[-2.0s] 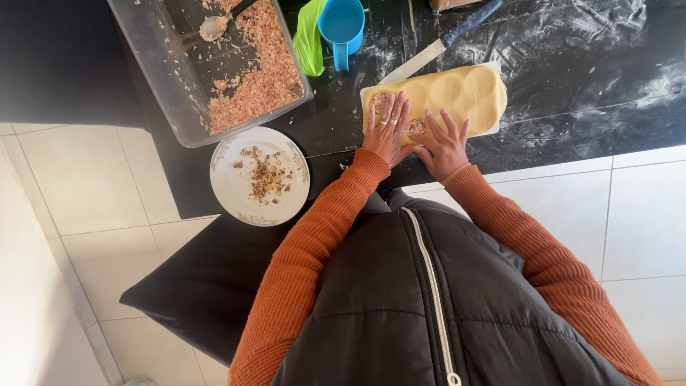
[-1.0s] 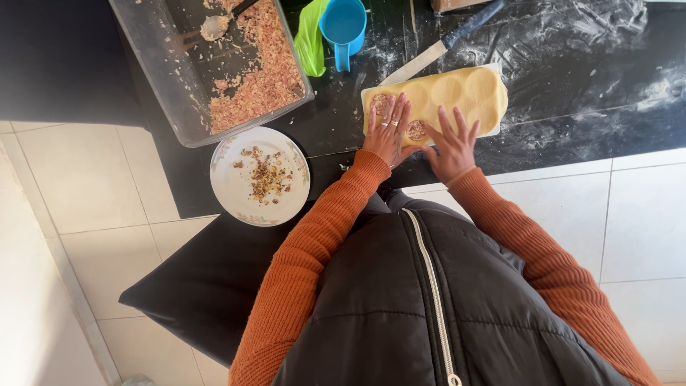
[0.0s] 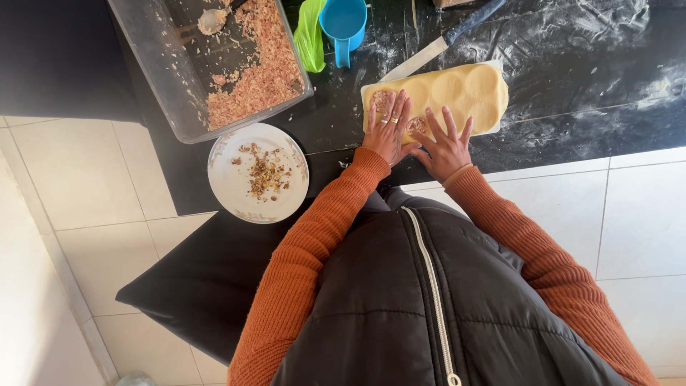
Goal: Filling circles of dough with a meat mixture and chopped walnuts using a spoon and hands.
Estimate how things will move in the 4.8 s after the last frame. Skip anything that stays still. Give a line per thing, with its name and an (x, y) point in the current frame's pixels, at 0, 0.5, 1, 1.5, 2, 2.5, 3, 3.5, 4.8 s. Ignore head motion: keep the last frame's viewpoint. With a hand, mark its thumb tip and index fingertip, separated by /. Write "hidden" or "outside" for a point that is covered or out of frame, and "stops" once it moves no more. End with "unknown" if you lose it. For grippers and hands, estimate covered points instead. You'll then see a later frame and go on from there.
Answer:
left hand: (420, 146)/(407, 98) (418, 147)/(408, 99) (418, 145)/(406, 98) (418, 147)/(407, 100) (406, 145)/(385, 97) (305, 150)/(275, 131) (257, 167)/(232, 154) (257, 169)/(232, 157) (251, 169)/(225, 158)
right hand: (412, 152)/(414, 133) (413, 147)/(424, 138) (420, 137)/(421, 130) (427, 131)/(425, 134) (427, 124)/(420, 115) (279, 91)/(273, 83) (270, 62)/(278, 60) (267, 54)/(272, 51) (253, 76)/(254, 79)

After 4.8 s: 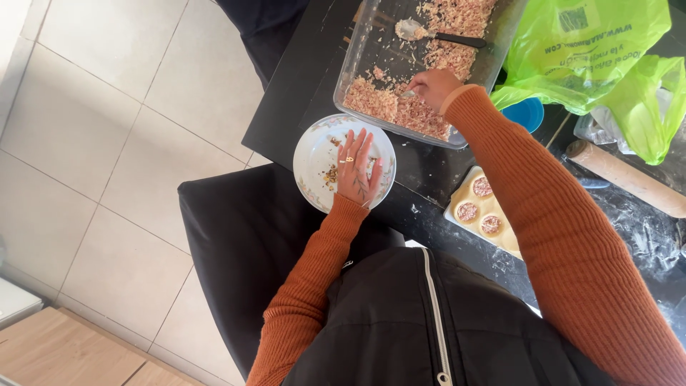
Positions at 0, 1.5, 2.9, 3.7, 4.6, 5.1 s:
small metal spoon: (412, 93) (447, 97) (528, 163) (510, 228) (514, 233) (517, 228)
left hand: (379, 160)/(370, 136) (425, 117)/(413, 86) (456, 151)/(461, 130) (481, 221)/(503, 201) (485, 238)/(508, 222) (485, 234)/(505, 218)
right hand: (415, 89)/(410, 90) (452, 99)/(447, 94) (540, 178)/(539, 168) (512, 248)/(515, 241) (515, 248)/(517, 243) (518, 244)/(520, 241)

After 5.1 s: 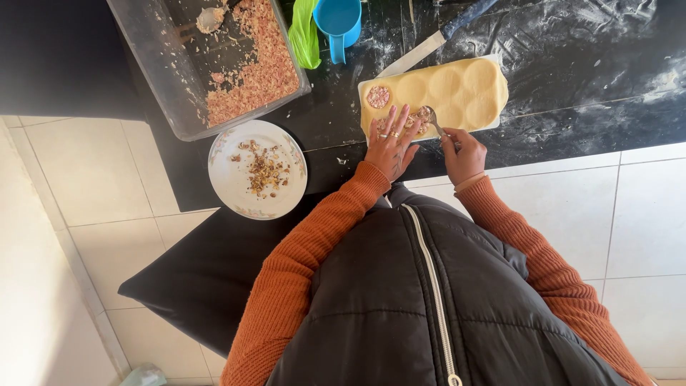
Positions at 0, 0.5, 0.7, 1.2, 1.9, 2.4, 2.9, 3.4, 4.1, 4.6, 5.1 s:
small metal spoon: (434, 122) (435, 122) (433, 125) (404, 98) hidden hidden hidden hidden hidden hidden hidden
left hand: (414, 147)/(418, 121) (412, 151)/(410, 118) (413, 150)/(409, 119) (384, 144)/(376, 115) (366, 139)/(351, 115) (377, 143)/(363, 113) (419, 145)/(407, 93) stops
right hand: (445, 137)/(446, 131) (446, 138)/(447, 132) (445, 140)/(446, 135) (428, 115)/(421, 107) (297, 77)/(309, 75) (387, 90)/(390, 64) (427, 146)/(437, 118) (407, 154)/(427, 122) (419, 159)/(414, 132) (420, 150)/(418, 127) (413, 151)/(418, 125)

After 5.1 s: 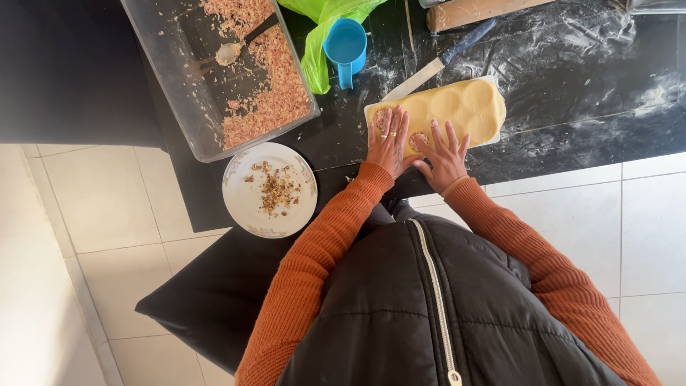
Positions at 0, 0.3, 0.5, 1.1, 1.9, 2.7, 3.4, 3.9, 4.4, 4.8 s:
right hand: (413, 164)/(417, 139) (420, 158)/(422, 139) (418, 161)/(422, 138) (407, 163)/(410, 144) (415, 161)/(419, 140) (416, 156)/(420, 136) (417, 161)/(422, 146) (415, 160)/(420, 142) (413, 164)/(421, 142) (425, 146)/(424, 143)

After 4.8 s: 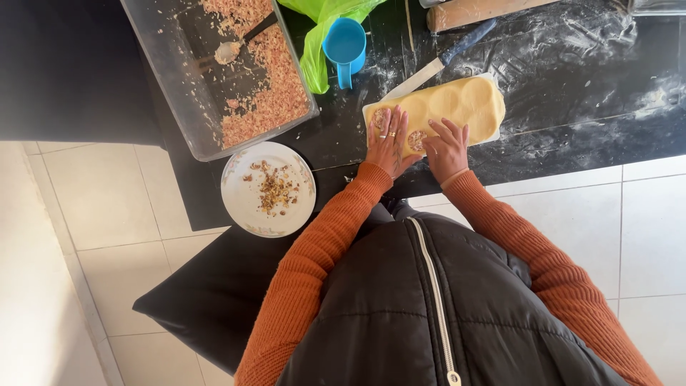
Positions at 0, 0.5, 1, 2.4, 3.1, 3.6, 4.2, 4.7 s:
left hand: (420, 158)/(403, 112) (420, 159)/(402, 112) (417, 159)/(402, 112) (416, 153)/(412, 129) (414, 144)/(419, 133) (407, 149)/(422, 136) (410, 142)/(414, 135) (412, 139)/(413, 136)
right hand: (426, 144)/(425, 142) (424, 150)/(423, 141) (419, 158)/(420, 142) (427, 152)/(424, 142) (427, 150)/(421, 139) (429, 151)/(422, 140) (431, 153)/(429, 131) (433, 150)/(434, 128)

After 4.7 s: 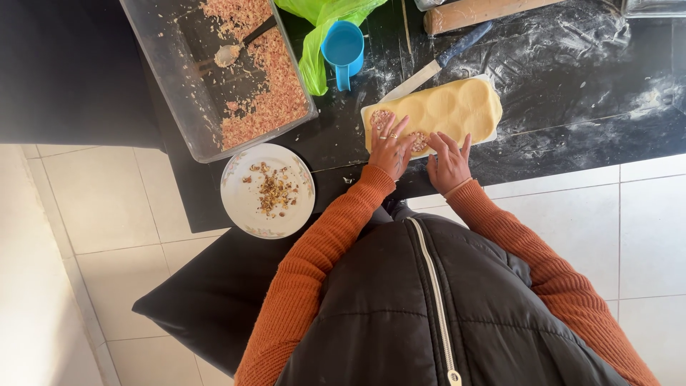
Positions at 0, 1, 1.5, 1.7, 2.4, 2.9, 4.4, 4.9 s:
small metal spoon: hidden hidden hidden hidden (280, 120) hidden (261, 109) (264, 115)
left hand: (411, 145)/(412, 142) (412, 144)/(408, 142) (406, 149)/(415, 140) (402, 146)/(410, 136) (291, 162)/(289, 148) (233, 178)/(220, 169) (173, 152)/(167, 137) (180, 149)/(173, 135)
right hand: (432, 156)/(433, 135) (431, 157)/(433, 137) (434, 155)/(435, 136) (434, 152)/(436, 132) (297, 119)/(287, 109) (293, 105)/(282, 103) (265, 98)/(266, 99) (267, 108)/(267, 108)

